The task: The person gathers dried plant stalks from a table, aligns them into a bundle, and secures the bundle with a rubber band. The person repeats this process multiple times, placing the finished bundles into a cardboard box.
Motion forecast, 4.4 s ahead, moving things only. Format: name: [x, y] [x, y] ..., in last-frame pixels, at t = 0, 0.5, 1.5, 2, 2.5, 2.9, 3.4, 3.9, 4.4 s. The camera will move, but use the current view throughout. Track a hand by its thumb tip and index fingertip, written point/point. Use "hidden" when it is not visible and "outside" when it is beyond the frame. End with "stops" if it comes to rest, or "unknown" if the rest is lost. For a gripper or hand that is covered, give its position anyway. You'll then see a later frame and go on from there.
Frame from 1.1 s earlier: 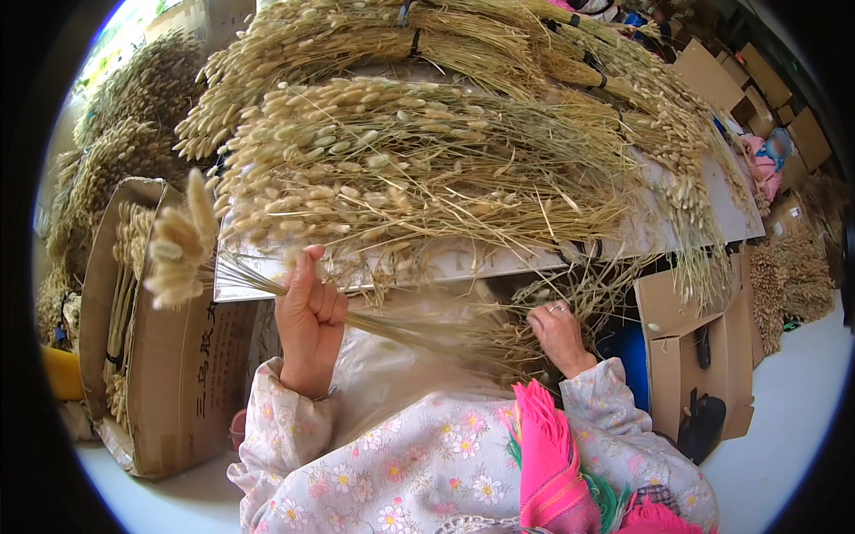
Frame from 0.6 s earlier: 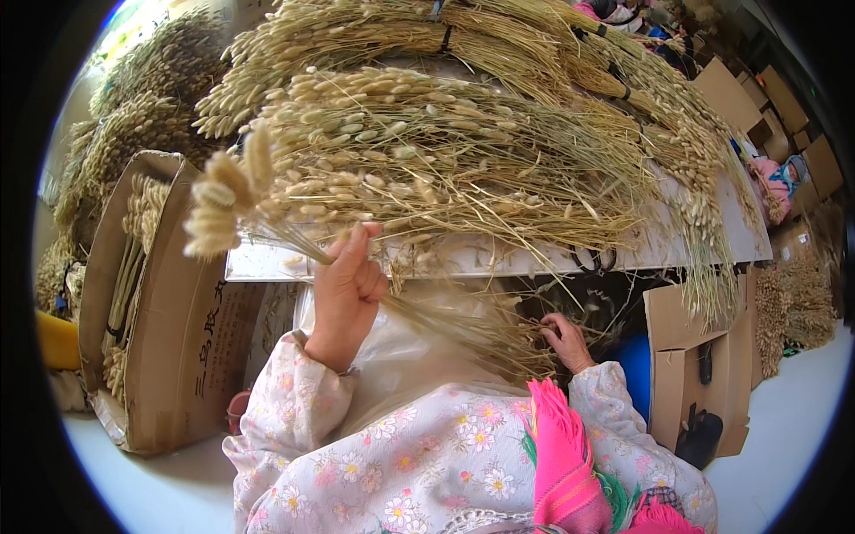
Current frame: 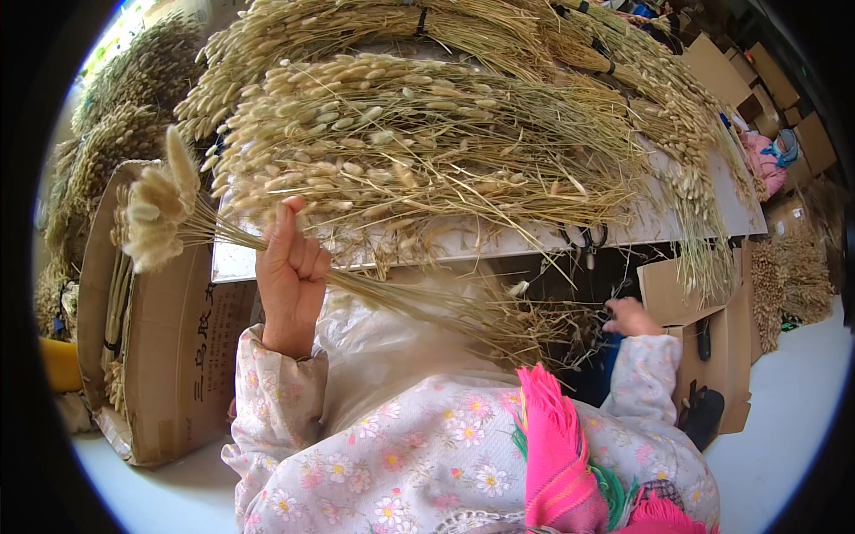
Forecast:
bundle of dried bunny tail grass: [256, 243] [262, 248] [297, 243] [295, 244] [307, 247] [309, 252] [302, 254] [335, 232] [346, 229]
left hand: [277, 210]/[297, 198] [284, 213]/[313, 196] [361, 246]/[366, 217] [320, 245]/[360, 225] [369, 253]/[372, 237] [379, 250]/[381, 239] [334, 229]/[381, 253] [390, 229]/[412, 269] [302, 194]/[334, 222]
right hand: [605, 329]/[605, 308] [442, 283]/[438, 275] [375, 284]/[376, 271] [388, 282]/[394, 274] [383, 286]/[387, 274] [378, 280]/[396, 266] [508, 218]/[514, 205] [423, 301]/[421, 297] [456, 290]/[484, 307]

